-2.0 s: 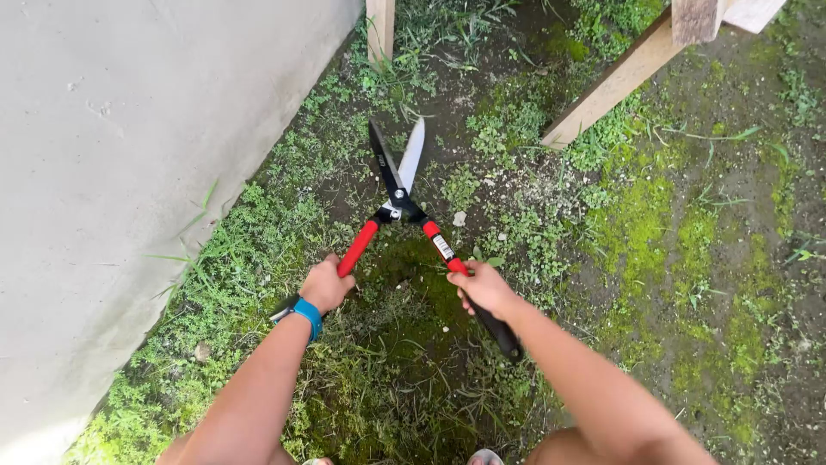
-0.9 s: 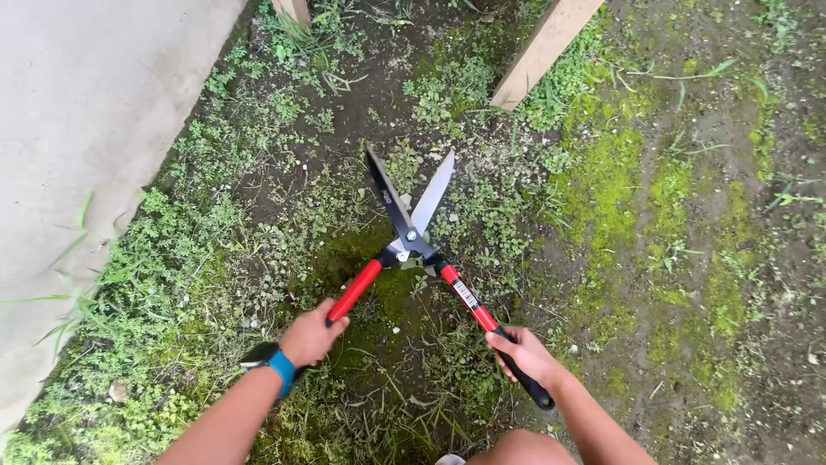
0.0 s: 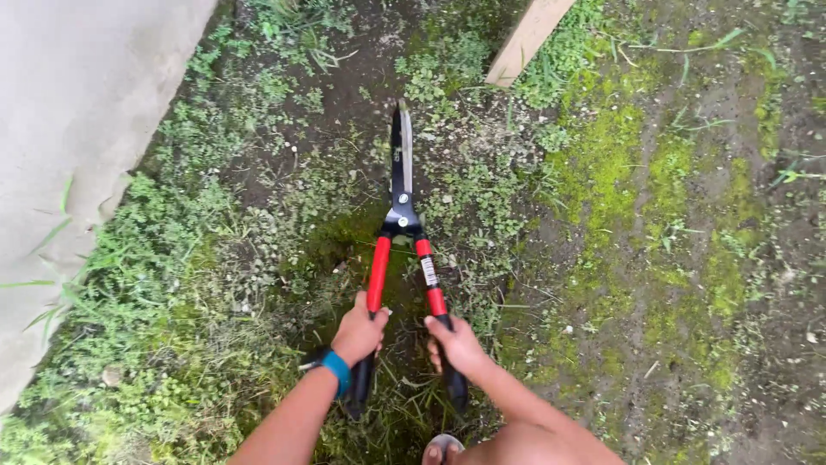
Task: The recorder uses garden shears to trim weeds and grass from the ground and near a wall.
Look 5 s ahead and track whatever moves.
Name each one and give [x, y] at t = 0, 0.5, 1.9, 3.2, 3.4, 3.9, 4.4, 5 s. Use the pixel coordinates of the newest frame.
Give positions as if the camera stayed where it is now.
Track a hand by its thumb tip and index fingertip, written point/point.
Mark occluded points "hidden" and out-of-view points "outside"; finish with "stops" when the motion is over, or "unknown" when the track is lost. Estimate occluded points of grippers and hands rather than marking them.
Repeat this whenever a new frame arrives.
garden shears with red and black handles: [403, 218] [469, 266] [527, 228] [338, 261] [332, 272] [296, 287] [290, 305] [218, 351]
left hand: [389, 311]/[379, 302] [401, 326]/[394, 323] [452, 271]/[440, 278] [265, 369]/[265, 361] [265, 363]/[260, 359] [249, 381]/[250, 366] [234, 394]/[239, 379] outside/[167, 453]
right hand: [431, 319]/[441, 330] [508, 380]/[515, 390] [548, 336]/[547, 351] [442, 346]/[453, 348] [424, 353]/[440, 358] [326, 398]/[339, 412] [300, 427]/[315, 426] [282, 464]/[302, 457]

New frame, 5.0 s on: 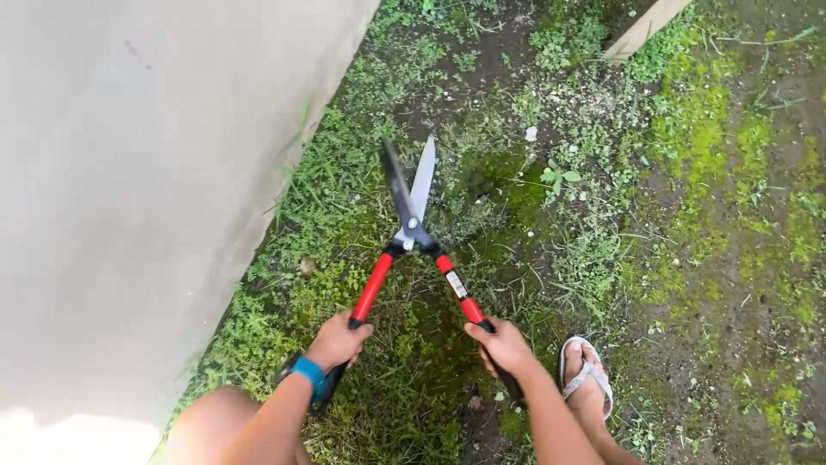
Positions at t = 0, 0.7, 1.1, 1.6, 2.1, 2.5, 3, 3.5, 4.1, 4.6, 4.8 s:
garden shears with red and black handles: [412, 238] [396, 230] [389, 212] [370, 221] [347, 227] [348, 208] [346, 224] [330, 216] [332, 225] [335, 211] [333, 216]
left hand: [371, 326]/[364, 320] [353, 315]/[347, 315] [374, 300]/[369, 300] [346, 315]/[340, 316] [328, 318]/[324, 317] [336, 293]/[331, 292] [316, 311]/[311, 305] [307, 302]/[302, 302] [308, 310]/[303, 309] [318, 294]/[313, 292] [319, 296]/[312, 296]
right hand: [469, 324]/[476, 327] [469, 294]/[484, 309] [434, 286]/[444, 294] [425, 302]/[434, 312] [396, 309]/[404, 316] [369, 290]/[375, 300] [388, 304]/[399, 314] [349, 300]/[355, 313] [362, 310]/[370, 317] [368, 292]/[375, 305] [353, 300]/[362, 310]

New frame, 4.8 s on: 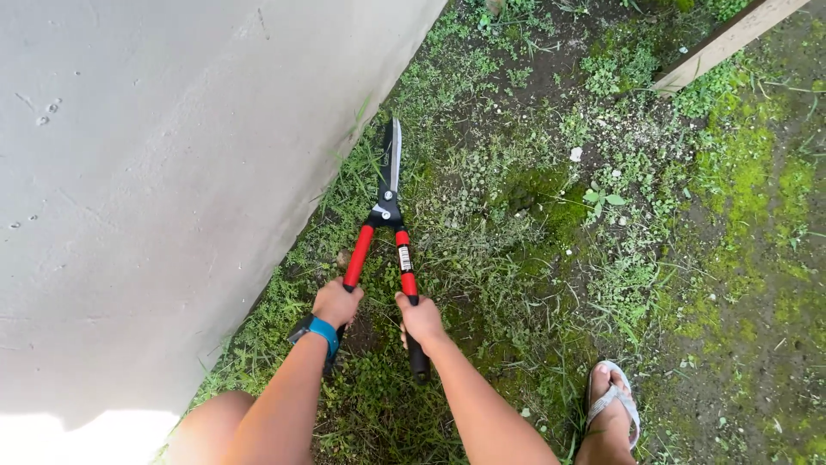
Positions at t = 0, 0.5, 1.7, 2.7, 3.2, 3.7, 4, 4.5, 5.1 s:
garden shears with red and black handles: [386, 212] [436, 170] [499, 140] [473, 131] [465, 113] [443, 118] [436, 117] [436, 106] [437, 109]
left hand: [361, 289]/[352, 289] [416, 243]/[413, 248] [449, 191]/[440, 197] [407, 193]/[402, 195] [418, 181]/[414, 180] [398, 193]/[390, 196] [395, 193]/[386, 195] [401, 184]/[394, 189] [401, 188]/[389, 190]
right hand: [398, 296]/[404, 307] [460, 239]/[472, 262] [500, 208]/[499, 228] [512, 204]/[504, 220] [495, 183]/[488, 197] [488, 193]/[475, 204] [470, 191]/[461, 205] [462, 179]/[454, 192] [459, 182]/[448, 193]

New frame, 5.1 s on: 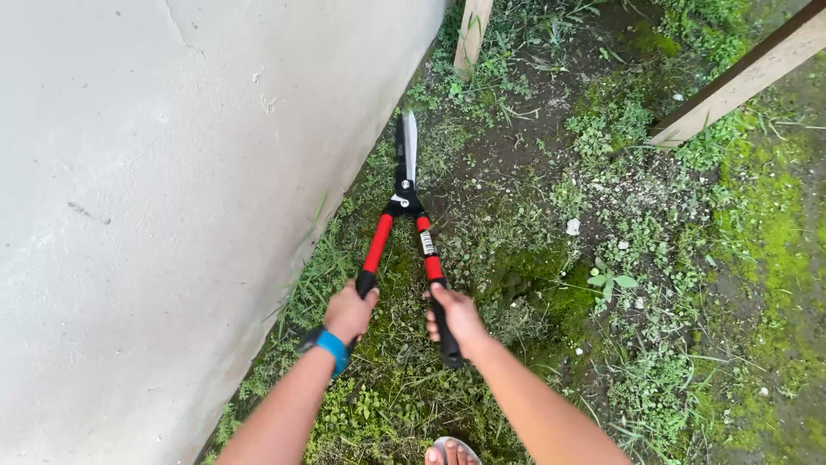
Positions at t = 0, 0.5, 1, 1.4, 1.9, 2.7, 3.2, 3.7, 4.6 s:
garden shears with red and black handles: [405, 200] [437, 195] [454, 174] [439, 156] [445, 177] [433, 218] [417, 233] [393, 257] [399, 246]
left hand: [373, 290]/[361, 291] [376, 271]/[368, 276] [393, 242]/[385, 246] [399, 219]/[390, 223] [395, 248]/[388, 254] [409, 312]/[404, 321] [389, 330]/[382, 332] [365, 367]/[355, 360] [369, 344]/[361, 339]
right hand: [436, 285]/[425, 296] [499, 272]/[491, 279] [503, 252]/[496, 270] [464, 224]/[461, 241] [492, 251]/[488, 269] [470, 303]/[468, 319] [456, 322]/[452, 339] [457, 345]/[453, 358] [446, 335]/[433, 347]

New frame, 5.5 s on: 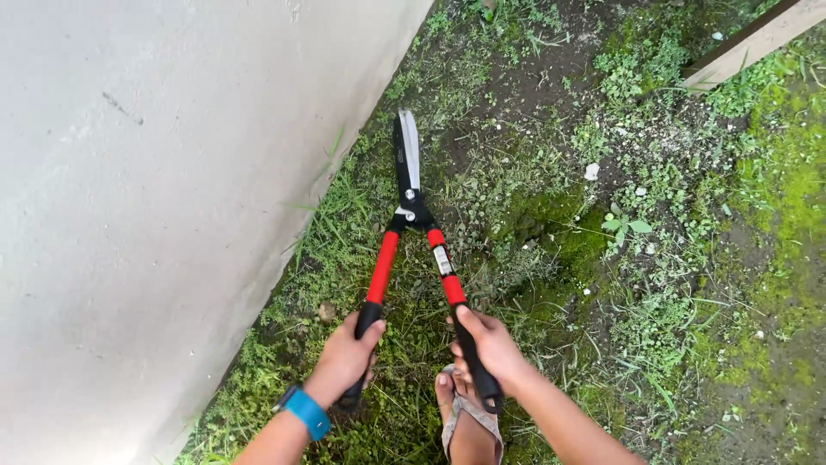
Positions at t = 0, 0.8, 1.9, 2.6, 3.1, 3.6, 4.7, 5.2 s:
garden shears with red and black handles: [412, 212] [447, 280] [492, 291] [496, 294] [511, 289] [553, 276] [636, 329] [659, 403]
left hand: [381, 325]/[369, 317] [336, 359]/[337, 345] [397, 359]/[386, 348] [423, 374]/[402, 379] [411, 349]/[392, 342] [474, 346]/[458, 346] [557, 390]/[541, 387] outside/[555, 451]
right hand: [460, 311]/[449, 323] [559, 395]/[549, 406] [562, 408]/[550, 437] [551, 401]/[540, 431] [543, 403]/[530, 431] [576, 370]/[565, 400] [628, 415]/[609, 442] outside

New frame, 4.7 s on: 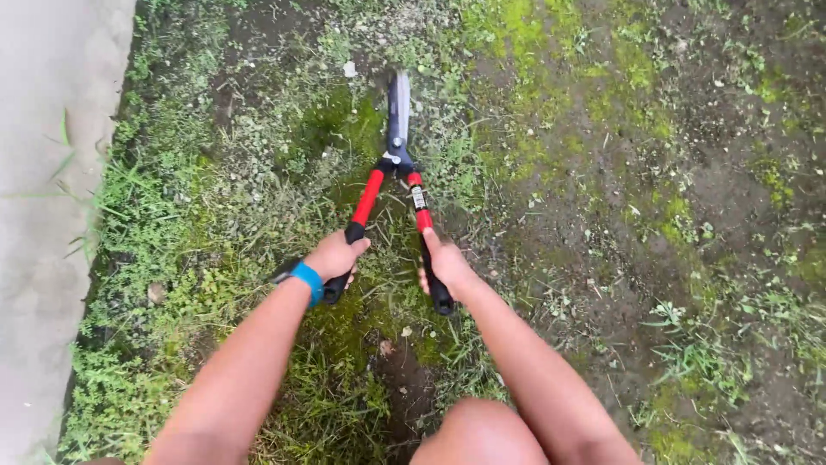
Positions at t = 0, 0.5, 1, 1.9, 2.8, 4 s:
garden shears with red and black handles: [396, 158] [457, 212] [470, 234] [475, 218] [437, 154] [410, 118]
left hand: [369, 242]/[360, 249] [416, 302]/[405, 297] [403, 324]/[387, 325] [440, 312]/[422, 308] [367, 220]/[358, 222] [360, 178]/[345, 192]
right hand: [428, 229]/[428, 260] [488, 301]/[484, 332] [563, 320]/[568, 352] [507, 304]/[505, 330] [508, 232]/[497, 255] [477, 171]/[474, 205]

